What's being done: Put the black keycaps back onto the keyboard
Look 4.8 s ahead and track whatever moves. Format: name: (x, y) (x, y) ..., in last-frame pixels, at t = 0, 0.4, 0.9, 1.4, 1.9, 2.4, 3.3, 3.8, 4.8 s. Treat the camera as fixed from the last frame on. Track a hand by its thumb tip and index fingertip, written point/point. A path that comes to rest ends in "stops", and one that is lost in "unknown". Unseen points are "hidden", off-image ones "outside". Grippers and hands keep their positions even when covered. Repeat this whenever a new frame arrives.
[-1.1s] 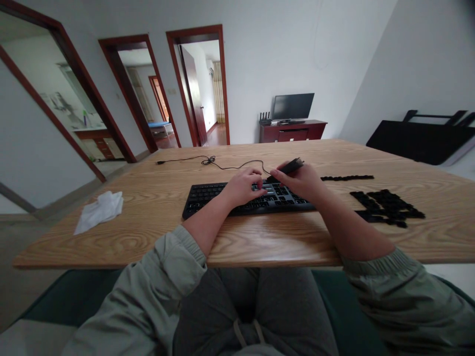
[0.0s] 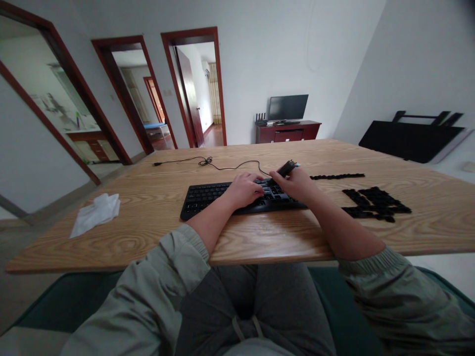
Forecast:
black pen-shaped tool: (284, 170) (294, 180) (298, 180) (290, 175) (278, 171) (280, 170) (271, 168) (268, 166) (203, 142)
left hand: (262, 194)/(263, 195) (267, 195)/(267, 196) (265, 193)/(267, 189) (282, 189)/(282, 183) (280, 188)/(271, 183) (280, 180)/(276, 180) (274, 176)/(270, 173) (272, 173)/(268, 172) (216, 145)/(214, 144)
right hand: (269, 174)/(276, 184) (279, 186)/(279, 186) (283, 188)/(281, 187) (285, 181)/(283, 174) (274, 193)/(274, 195) (272, 188)/(269, 187) (271, 195)/(264, 194) (270, 193)/(263, 192) (289, 173)/(285, 174)

